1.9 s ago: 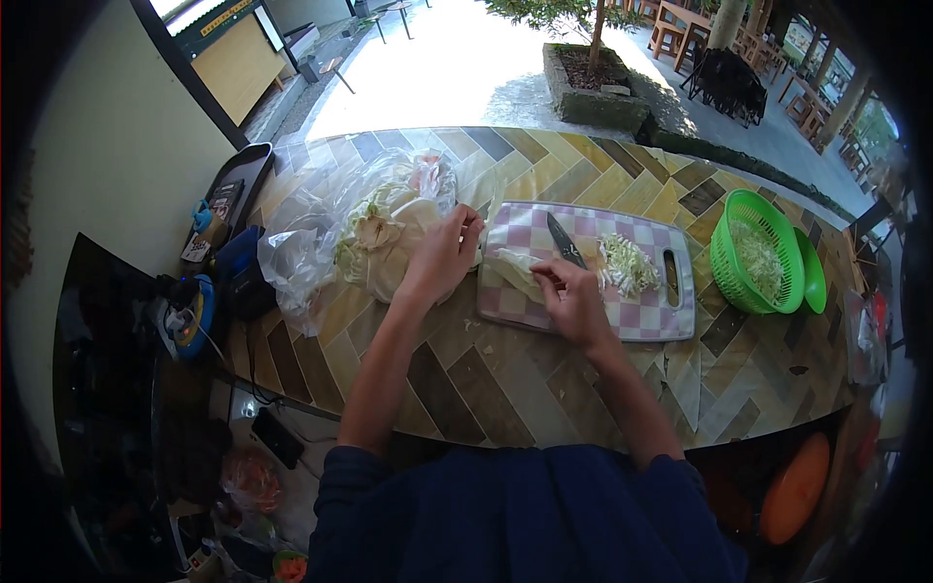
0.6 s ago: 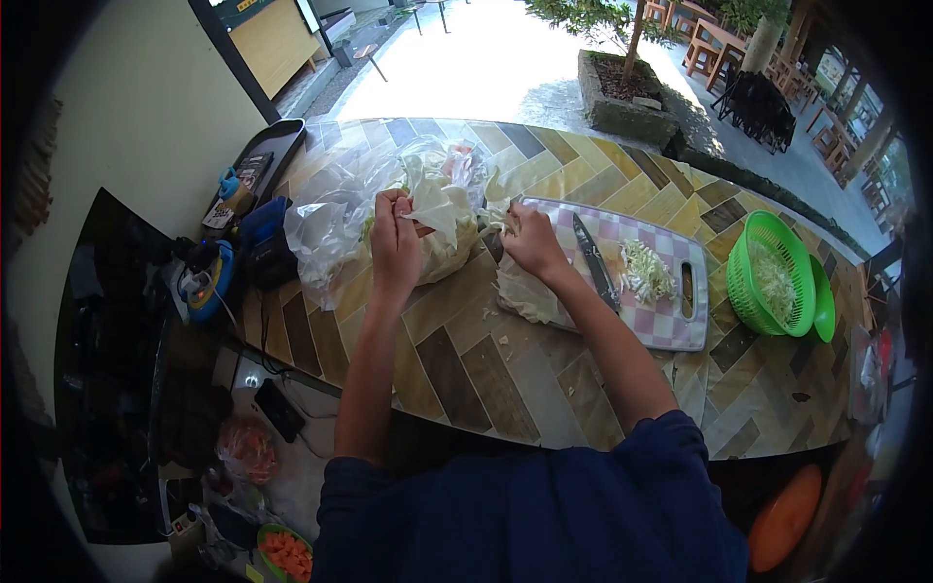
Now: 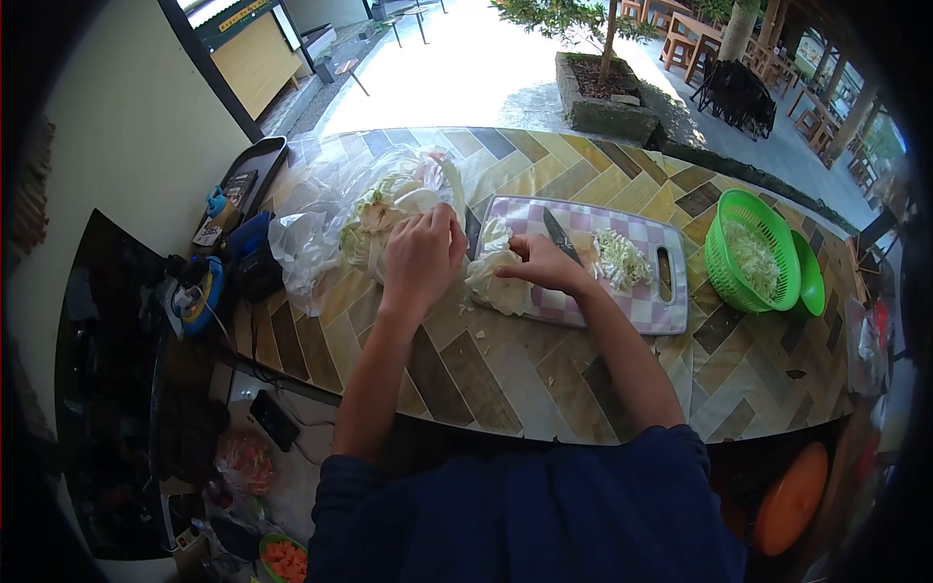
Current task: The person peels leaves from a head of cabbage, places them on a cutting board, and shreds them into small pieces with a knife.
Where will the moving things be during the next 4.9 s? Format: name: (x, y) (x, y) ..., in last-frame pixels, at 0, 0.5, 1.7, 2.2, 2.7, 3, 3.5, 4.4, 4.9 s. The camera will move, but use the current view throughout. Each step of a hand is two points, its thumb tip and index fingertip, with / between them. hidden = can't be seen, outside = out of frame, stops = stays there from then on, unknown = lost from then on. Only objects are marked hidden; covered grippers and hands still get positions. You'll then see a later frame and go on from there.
kitchen knife with wooden handle: (564, 245) (564, 245) (564, 245) (564, 245) (593, 286) (631, 304) (631, 315) (610, 306) (612, 300)
torn cabbage leaf: (493, 251) (488, 254) hidden (513, 254) stops
torn cabbage leaf: (453, 191) (456, 237) (536, 252) (556, 254) (550, 269) (567, 282) (576, 272) (579, 267) (580, 265)
left hand: (456, 224)/(447, 226) (459, 250)/(447, 252) (528, 270)/(516, 248) (563, 257)/(555, 253) (550, 267)/(554, 255) (567, 279)/(564, 260) (578, 264)/(569, 251) (578, 273)/(577, 267) (577, 273)/(579, 267)
right hand: (499, 271)/(502, 262) (498, 261)/(491, 221) (553, 226)/(560, 219) (570, 261)/(576, 253) (591, 327)/(599, 290) (629, 330)/(630, 308) (627, 351)/(632, 325) (609, 353)/(617, 315) (606, 355)/(609, 316)

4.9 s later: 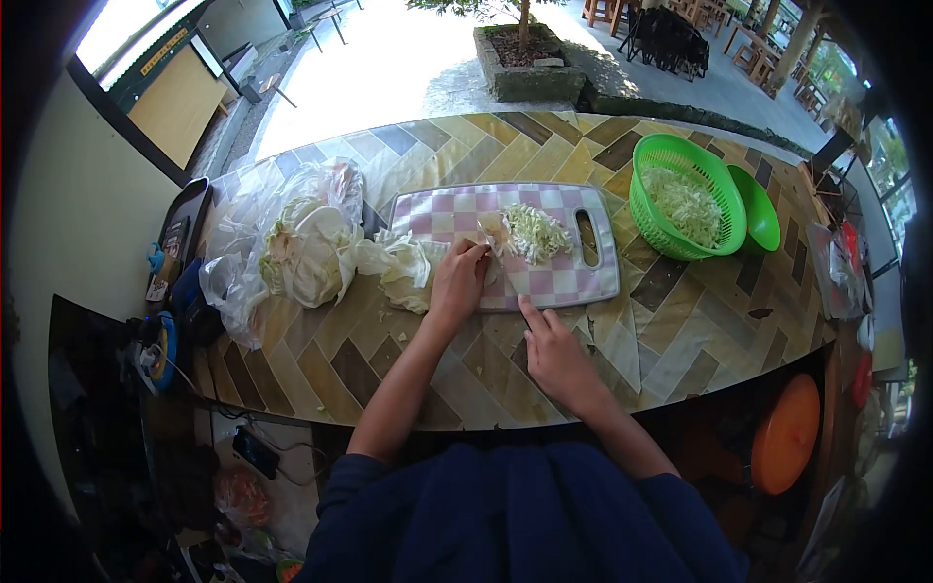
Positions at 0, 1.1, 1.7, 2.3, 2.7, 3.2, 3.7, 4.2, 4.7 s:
kitchen knife with wooden handle: (515, 283) (507, 279) (517, 276) (500, 260) (513, 280) (505, 271) (513, 281) (500, 273) (519, 270)
right hand: (527, 337)/(523, 297) (521, 333)/(519, 290) (527, 313)/(525, 272) (516, 317)/(512, 273) (524, 317)/(522, 275) (517, 317)/(516, 277) (523, 320)/(520, 278) (514, 331)/(510, 291) (532, 306)/(528, 264)

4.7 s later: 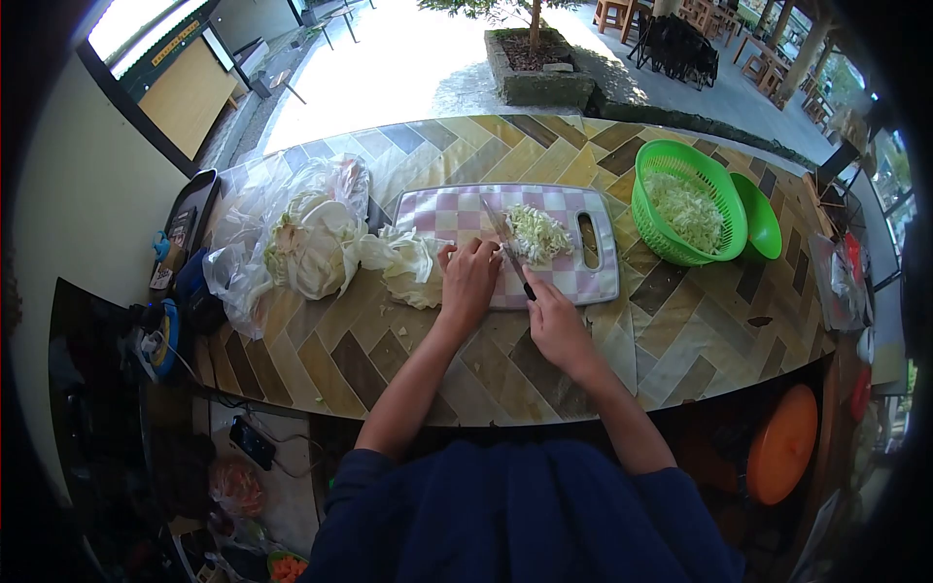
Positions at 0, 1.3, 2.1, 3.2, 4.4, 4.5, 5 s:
right hand: (531, 305)/(529, 264) (530, 308)/(527, 265) (527, 310)/(520, 270) (531, 314)/(521, 272) (530, 313)/(521, 272) (526, 313)/(521, 273) (523, 326)/(513, 280)

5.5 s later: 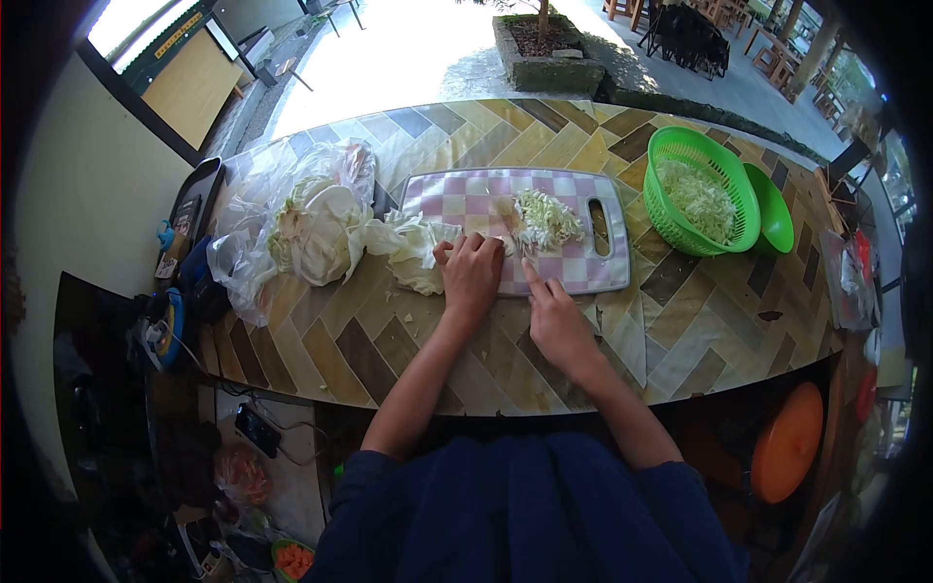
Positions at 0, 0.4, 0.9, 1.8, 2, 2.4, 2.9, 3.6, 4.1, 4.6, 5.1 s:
kitchen knife with wooden handle: (519, 252) (512, 258) (514, 256) (506, 241) (519, 258) (513, 259) (504, 251) (515, 258) (514, 248) (513, 261) (501, 242)
right hand: (534, 304)/(526, 262) (527, 318)/(522, 272) (531, 308)/(524, 266) (523, 296)/(515, 253) (537, 311)/(528, 267) (526, 315)/(521, 270) (518, 316)/(513, 263) (531, 313)/(524, 269) (532, 300)/(523, 257) (526, 318)/(524, 274) (518, 299)/(509, 251)

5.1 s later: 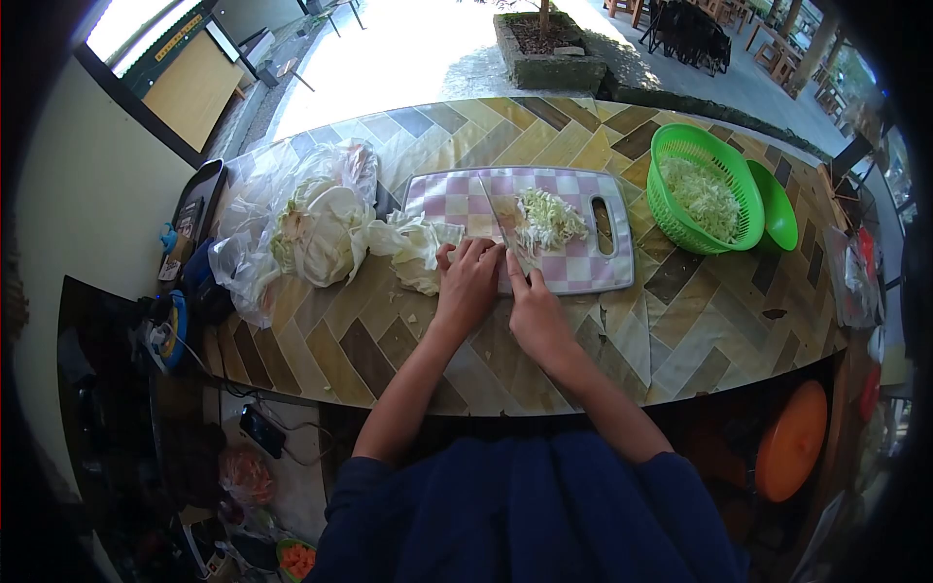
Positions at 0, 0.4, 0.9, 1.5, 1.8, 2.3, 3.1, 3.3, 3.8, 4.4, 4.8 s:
kitchen knife with wooden handle: (504, 242) (516, 261) (502, 250) (509, 262) (503, 259) (520, 251) (559, 269) (561, 253) (541, 257) (513, 293) (513, 293)
torn cabbage leaf: (415, 236) (415, 236) (415, 236) (415, 236) (415, 236) (415, 236) (415, 236) (415, 236) (415, 236) (417, 238) (430, 214)
left hand: (496, 265)/(501, 250) (493, 265)/(500, 253) (494, 268)/(499, 254) (492, 274)/(498, 258) (492, 276)/(496, 259) (499, 275)/(500, 256) (487, 221)/(490, 206) (501, 241)/(496, 211) (497, 262)/(498, 242) (390, 265)/(387, 233) (403, 256)/(391, 232)
right hand: (522, 299)/(513, 251) (528, 307)/(524, 263) (521, 303)/(514, 259) (523, 312)/(520, 267) (521, 314)/(517, 267) (538, 301)/(531, 258) (578, 295)/(568, 261) (577, 281)/(570, 247) (565, 288)/(561, 258) (426, 239)/(438, 230) (454, 225)/(460, 217)

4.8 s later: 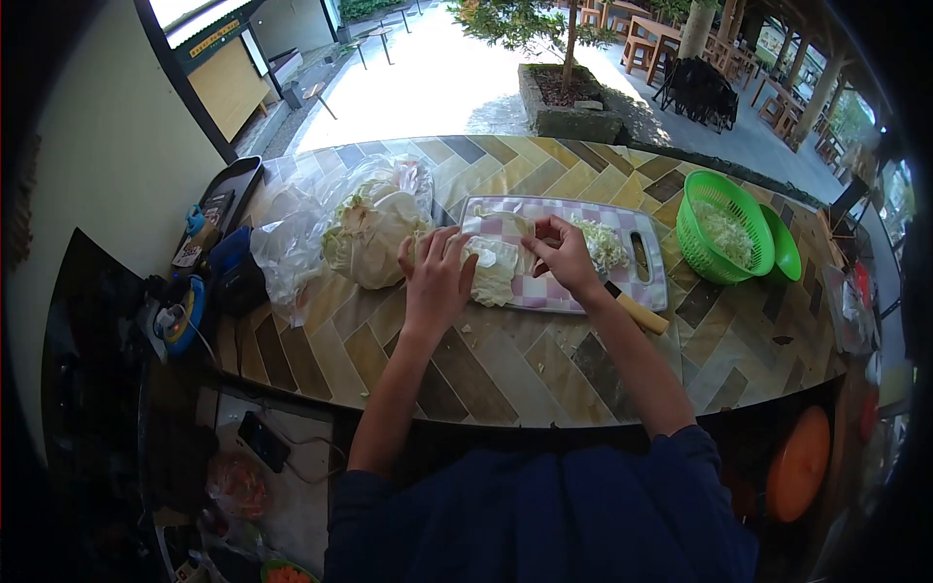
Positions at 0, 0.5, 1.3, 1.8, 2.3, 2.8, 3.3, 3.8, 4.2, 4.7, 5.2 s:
kitchen knife with wooden handle: (608, 287) (608, 287) (594, 278) (606, 278) (617, 269) (626, 255) (605, 260) (594, 245) (610, 263) (594, 241) (603, 259)
torn cabbage leaf: (506, 223) (529, 239) (524, 268) (559, 256) (564, 258) (566, 259) stops
left hand: (473, 262)/(463, 237) (526, 238)/(526, 236) (536, 303)/(523, 276) (557, 266)/(552, 251) (552, 271)/(557, 259) (549, 272)/(560, 262) stops
right hand: (522, 239)/(526, 233) (546, 268)/(547, 259) (600, 303)/(601, 282) (603, 305)/(601, 282) (605, 310)/(602, 274) (609, 298)/(604, 262) (597, 320)/(591, 287) (588, 306)/(583, 270) (594, 322)/(591, 284) (582, 302)/(579, 267) (589, 317)/(587, 280)

